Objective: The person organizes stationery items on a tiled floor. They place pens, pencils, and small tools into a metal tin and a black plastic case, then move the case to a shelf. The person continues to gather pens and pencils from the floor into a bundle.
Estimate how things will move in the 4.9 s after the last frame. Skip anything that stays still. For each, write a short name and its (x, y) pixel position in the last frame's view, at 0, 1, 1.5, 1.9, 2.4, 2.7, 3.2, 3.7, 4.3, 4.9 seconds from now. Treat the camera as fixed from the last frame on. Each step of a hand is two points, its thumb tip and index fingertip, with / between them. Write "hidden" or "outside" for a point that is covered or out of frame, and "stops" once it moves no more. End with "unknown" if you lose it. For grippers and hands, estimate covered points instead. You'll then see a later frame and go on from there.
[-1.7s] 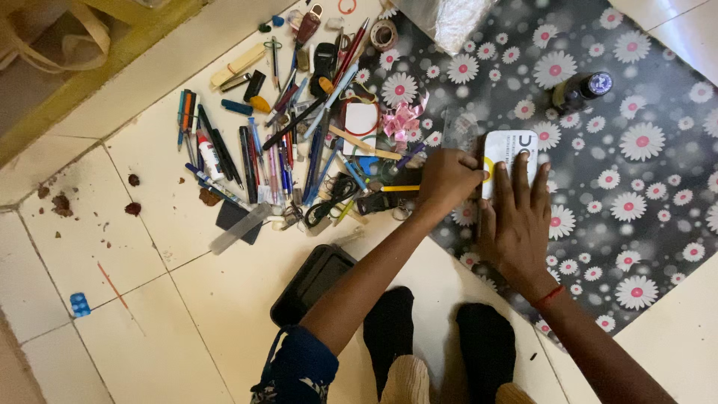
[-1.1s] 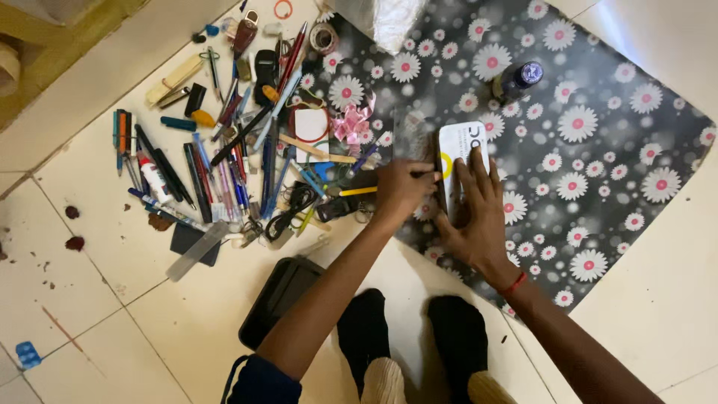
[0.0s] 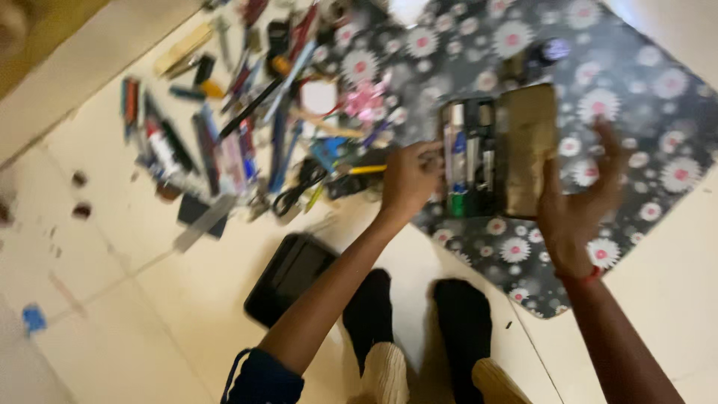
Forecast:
hinged metal geometry tin: (497, 155) (510, 171) stops
clear ruler with black lettering: hidden hidden (226, 172) (304, 148) (419, 145) (466, 146) (443, 159) (524, 169) (518, 183) (504, 171)
plain clear plastic ruler: (205, 222) (125, 219) (148, 178) (222, 192) (369, 186) (381, 206) (377, 199) (428, 173) (499, 134) (499, 134)
left hand: (437, 158)/(441, 145) (175, 208)/(161, 187) (205, 180)/(199, 172) (274, 167)/(284, 141) (367, 163)/(376, 123) (359, 141)/(402, 114) (368, 139)/(394, 107) (413, 148)/(422, 109) (477, 171)/(476, 119) (474, 168)/(474, 138)
right hand: (555, 156)/(590, 132) (219, 219)/(223, 211) (229, 186)/(218, 164) (316, 182)/(307, 170) (433, 175)/(416, 159) (485, 158)/(428, 158) (468, 160)/(422, 164) (536, 174)/(524, 171) (532, 190)/(529, 185) (514, 178)/(520, 170)

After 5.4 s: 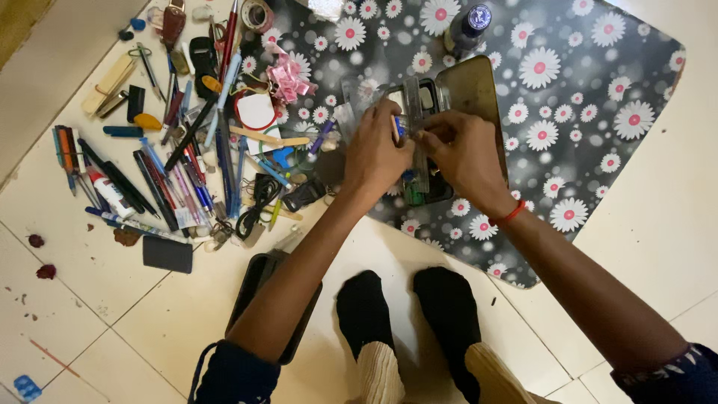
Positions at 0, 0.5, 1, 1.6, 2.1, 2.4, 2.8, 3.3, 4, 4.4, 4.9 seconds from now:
clear ruler with black lettering: (416, 134) (439, 123) (418, 166) (403, 175) (444, 107) (417, 66) (401, 57) (380, 64) (391, 69) (396, 71) (389, 71)
green pencil sharpener: (414, 194) (414, 194) (414, 194) (427, 175) (442, 154) stops
purple and white pen: (398, 127) (389, 131) (377, 136) (342, 145) (319, 138) stops
left hand: (408, 142)/(394, 109) (406, 141)/(393, 117) (385, 142)/(372, 113) (368, 126)/(358, 131) (380, 137)/(377, 110) (385, 135)/(383, 131) (381, 143)/(380, 116) (387, 159)/(366, 153) (386, 153)/(366, 131) (378, 158)/(383, 138) (378, 155)/(381, 153)
right hand: (423, 135)/(428, 130) (448, 123)/(448, 124) (420, 189)/(416, 174) (414, 206)/(417, 194) (437, 133)/(456, 115) (423, 67)/(416, 67) (408, 72)/(413, 68) (388, 72)/(393, 63) (395, 76)/(392, 70) (402, 77)/(405, 71) (393, 79)/(401, 65)

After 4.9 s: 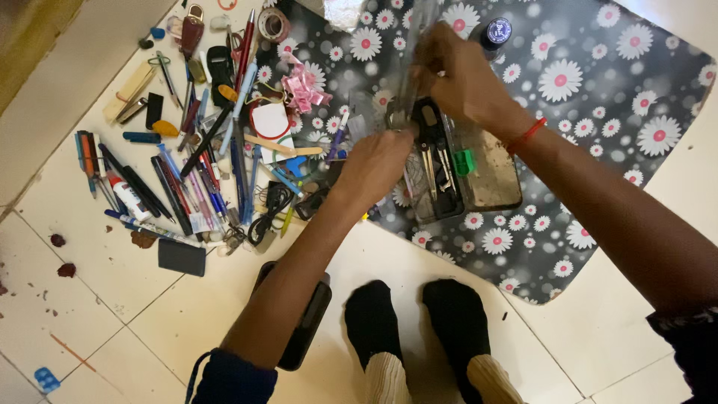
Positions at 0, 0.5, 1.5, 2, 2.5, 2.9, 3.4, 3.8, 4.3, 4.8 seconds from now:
hinged metal geometry tin: (457, 154) (457, 154) (457, 154) (435, 143) (454, 145) (460, 147) (454, 143) stops
clear ruler with black lettering: (413, 63) (395, 67) (395, 125) (407, 155) (417, 157) (417, 157) hidden hidden hidden hidden
left hand: (396, 149)/(399, 147) (393, 147)/(401, 138) (384, 114)/(374, 91) (383, 126)/(387, 98) (388, 121)/(399, 104) (393, 123)/(395, 123) (420, 117)/(416, 101) (413, 141)/(405, 128) (403, 113)/(403, 115) (392, 138)/(403, 132)
right hand: (416, 71)/(425, 57) (401, 77)/outside (400, 110)/(389, 95) (415, 109)/(406, 87) (433, 228)/(431, 212) (439, 231)/(432, 213) (449, 154)/(451, 143) (441, 169)/(449, 162) (429, 198)/(431, 189) (429, 183)/(434, 165)

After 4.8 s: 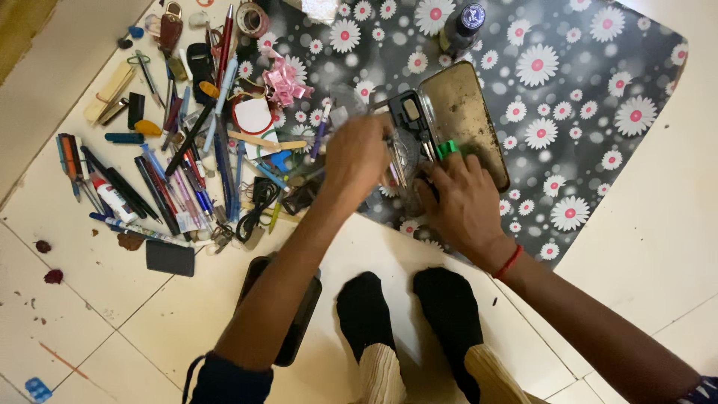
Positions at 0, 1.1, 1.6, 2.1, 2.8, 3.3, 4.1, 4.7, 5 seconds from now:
small clear pen with blue ends: hidden hidden hidden hidden hidden hidden (417, 136) (402, 135) (404, 135)
left hand: (379, 140)/(389, 133) (396, 157)/(406, 144) (407, 156)/(405, 145) (406, 158)/(409, 144) (387, 144)/(395, 129) (390, 153)/(398, 149) (420, 98)/(410, 80) (390, 114)/(379, 87) (400, 109)/(388, 93)
right hand: (419, 182)/(423, 163) (430, 179)/(424, 159) (420, 170)/(421, 157) (424, 144)/(425, 144) (424, 149)/(423, 138) (417, 142)/(427, 137) (434, 150)/(440, 123) (420, 163)/(425, 152) (410, 167)/(421, 149)

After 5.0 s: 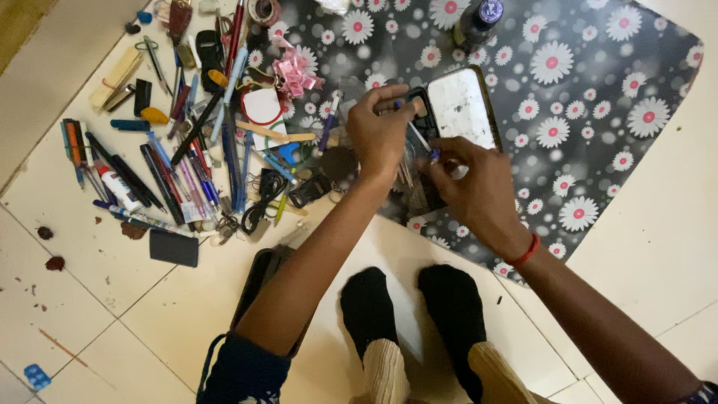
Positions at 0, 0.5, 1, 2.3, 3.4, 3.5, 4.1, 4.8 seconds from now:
small clear pen with blue ends: (417, 132) (424, 137) (398, 124) (394, 147) (374, 136) (372, 130) (364, 119) (404, 156)
left hand: (415, 105)/(403, 88) (417, 103)/(415, 102) (403, 99)/(404, 83) (403, 123)/(399, 115) (389, 132)/(365, 110) (384, 123)/(366, 107) (370, 99)/(378, 91) (419, 133)/(413, 124)
right hand: (422, 165)/(434, 148) (437, 165)/(442, 151) (441, 144)/(439, 140) (419, 131)/(424, 116) (423, 155)/(427, 143) (419, 171)/(420, 160) (415, 187)/(412, 166) (452, 138)/(454, 123)

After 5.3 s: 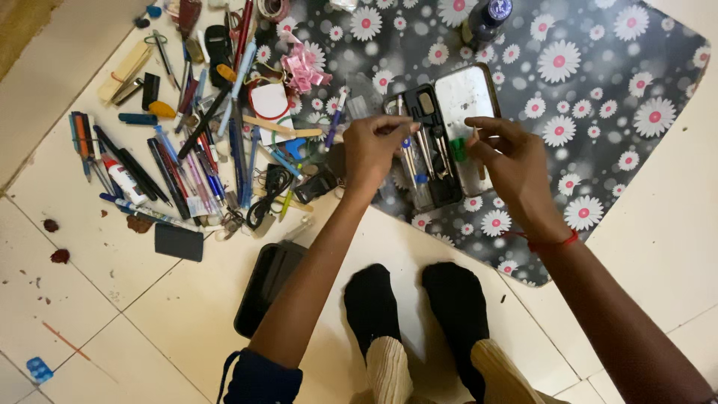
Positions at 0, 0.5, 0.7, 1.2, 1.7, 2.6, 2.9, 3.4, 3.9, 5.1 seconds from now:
hinged metal geometry tin: (448, 136) (448, 136) (448, 136) (448, 136) (448, 136) (448, 136) (448, 136) (448, 136) (448, 136) (431, 148)
green pencil sharpener: (458, 149) (458, 149) (459, 149) (463, 149) (424, 195) (428, 200) stops
small clear pen with blue ends: (413, 160) (412, 150) (414, 146) (414, 142) stops
short brown pencil: (479, 157) (461, 168) (446, 176) hidden hidden (432, 147) (430, 130) (416, 136) (414, 133) hidden
left hand: (415, 127)/(411, 121) (411, 141)/(414, 119) (415, 147)/(417, 125) (416, 142)/(405, 108) (414, 141)/(403, 109) (413, 160)/(409, 118) (418, 156)/(409, 117) (422, 158)/(408, 118) (419, 155)/(404, 114) (390, 139)/(394, 129)
right hand: (473, 145)/(469, 127) (464, 154)/(464, 139) (458, 159)/(458, 143) (474, 164)/(466, 137) (431, 215)/(424, 180) (427, 123)/(432, 98) (420, 123)/(417, 99) (416, 124)/(421, 103) (416, 123)/(414, 101) (470, 142)/(463, 134)

